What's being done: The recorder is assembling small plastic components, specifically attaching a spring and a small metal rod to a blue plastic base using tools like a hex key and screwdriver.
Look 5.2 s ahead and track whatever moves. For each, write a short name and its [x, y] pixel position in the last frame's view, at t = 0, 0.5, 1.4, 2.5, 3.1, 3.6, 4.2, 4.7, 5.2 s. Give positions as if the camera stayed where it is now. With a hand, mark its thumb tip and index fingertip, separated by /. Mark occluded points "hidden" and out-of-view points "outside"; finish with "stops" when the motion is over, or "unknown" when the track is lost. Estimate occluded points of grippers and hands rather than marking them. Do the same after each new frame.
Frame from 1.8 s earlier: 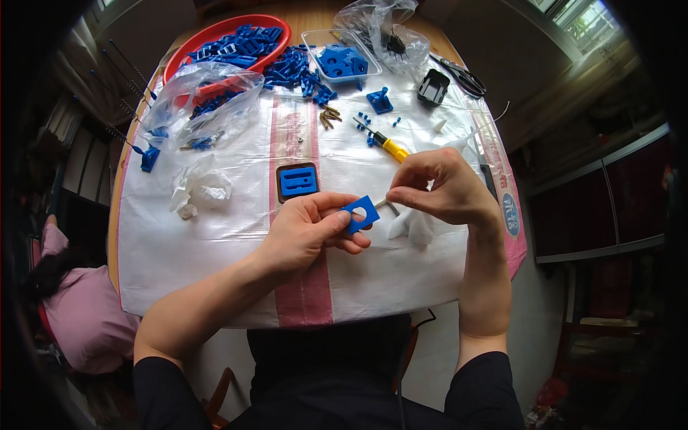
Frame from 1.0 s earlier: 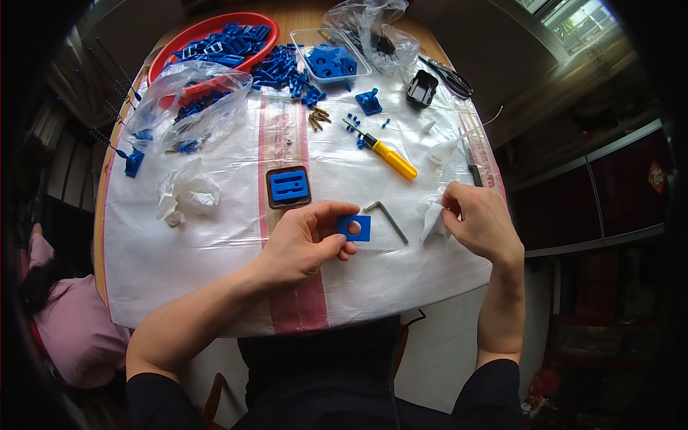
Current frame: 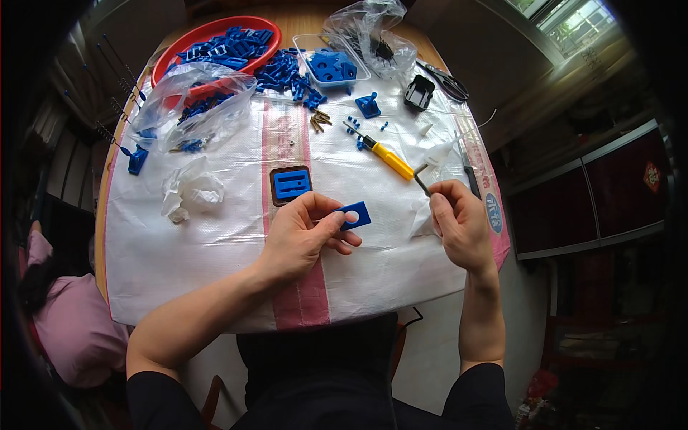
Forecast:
blue plastic plate with round hole: [353, 216] [358, 221] [362, 226] [362, 226] [361, 227] [359, 223] [370, 209] [354, 209] [353, 208]
metal hex key: [423, 185] [396, 228] [367, 235] [364, 236] [364, 237] [368, 238] [387, 218] [350, 209] [356, 208]
left hand: [342, 214]/[344, 208] [348, 230]/[353, 207] [350, 237]/[354, 212] [350, 237]/[355, 217] [350, 238]/[357, 216] [350, 235]/[357, 215] [352, 234]/[362, 217] [356, 227]/[365, 217] [351, 231]/[359, 223]
right hand: [432, 198]/[426, 202] [414, 237]/[413, 223] [380, 239]/[383, 230] [379, 239]/[383, 231] [373, 244]/[380, 236] [372, 244]/[380, 237] [401, 219]/[400, 214] [366, 229]/[354, 220] [455, 180]/[473, 165]

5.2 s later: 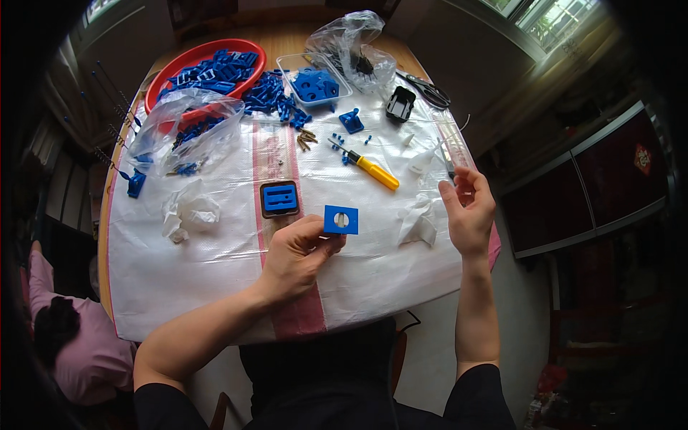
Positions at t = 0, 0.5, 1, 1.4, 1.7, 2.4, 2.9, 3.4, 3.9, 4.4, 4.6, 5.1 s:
blue plastic plate with round hole: [341, 220] [345, 219] [341, 217] [343, 220] [345, 221] [350, 225] stops
white glue bottle with long nozzle: [423, 160] [423, 162] [456, 187] [454, 247] [453, 254] [465, 264] [470, 270] [475, 267] stops
left hand: [340, 242]/[347, 234] [331, 239]/[340, 233] [332, 233]/[341, 227] [330, 231]/[339, 223] [333, 232]/[341, 226] [336, 236]/[340, 227] stops
right hand: [438, 186]/[456, 170] [414, 166]/[426, 156] [444, 193]/[454, 184] [444, 251]/[453, 238] [445, 262]/[452, 247] [454, 271]/[465, 257] [464, 275]/[476, 263] [471, 273]/[485, 257] stops

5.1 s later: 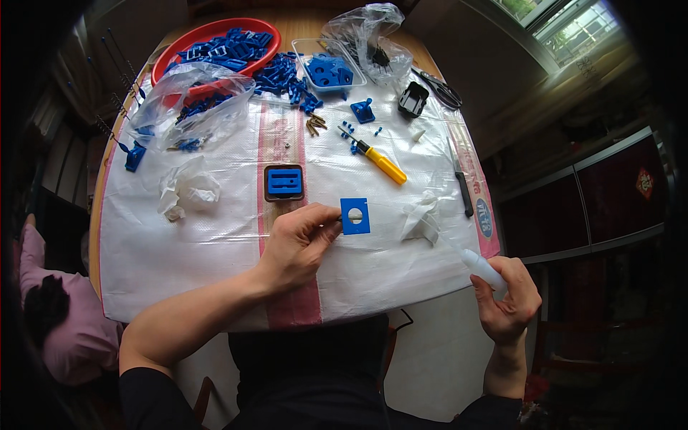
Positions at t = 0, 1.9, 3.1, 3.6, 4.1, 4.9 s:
white glue bottle with long nozzle: [484, 271] hidden [474, 269] [470, 267] [469, 267] [474, 287]

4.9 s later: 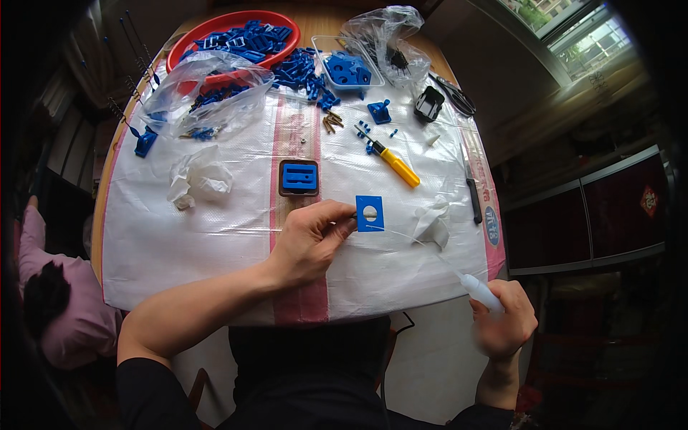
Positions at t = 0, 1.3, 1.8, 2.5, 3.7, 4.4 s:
white glue bottle with long nozzle: [482, 293] [488, 279] [484, 276] [487, 297] [492, 232] [463, 163]
right hand: [472, 296]/[490, 287] [482, 280]/[494, 273] [477, 278]/[489, 270] [477, 299]/[492, 292] [495, 239]/[489, 232] [451, 168]/[460, 169]

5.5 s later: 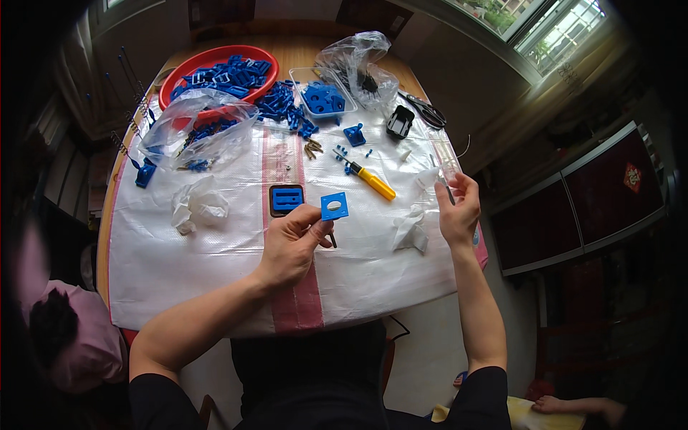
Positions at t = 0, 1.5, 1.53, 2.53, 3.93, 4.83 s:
blue plastic plate with round hole: [334, 206] [327, 180] [327, 179] [309, 174] [312, 186] [314, 184]
metal hex key: [331, 234] [348, 194] [347, 192] [327, 185] [326, 196] [330, 193]
blue slotted plastic block: [287, 199] [287, 199] [287, 199] [291, 212] [292, 219] [294, 224]
brown square metal base: [287, 201] [287, 201] [287, 201] [290, 211] [291, 218] [292, 217]
left hand: [330, 221]/[339, 217] [269, 216]/[257, 163] [271, 217]/[261, 161] [288, 229]/[283, 196] [290, 238]/[292, 198] [292, 241]/[294, 205]
right hand: [437, 185]/[457, 175] [354, 203]/[359, 191] [351, 200]/[356, 188] [324, 191]/[324, 175] [324, 203]/[324, 186] unknown

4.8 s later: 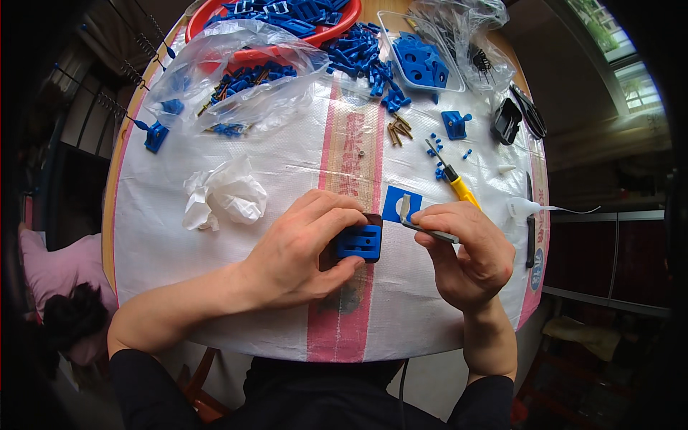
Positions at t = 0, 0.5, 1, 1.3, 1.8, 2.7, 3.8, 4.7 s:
blue plastic plate with round hole: [404, 204] [407, 203] [427, 180] [402, 179] [418, 168] [425, 166] [411, 172] [405, 176]
metal hex key: [424, 226] [428, 226] [441, 204] [411, 199] [429, 190] [435, 190] [424, 188] [424, 184]
blue slotted plastic block: [359, 241] [375, 246] [379, 249] [376, 248] [346, 229] [347, 247] [375, 253] [381, 259]
brown square metal base: [360, 238] [378, 248] [383, 244] [386, 256] [379, 256] [380, 258] [393, 259] [391, 243]
left hand: [351, 260]/[365, 219] [353, 261]/[373, 222] [364, 268]/[383, 235] [368, 269]/[387, 249] [322, 236]/[336, 216] [361, 274]/[381, 236] [368, 273]/[410, 222] [374, 272]/[389, 242]

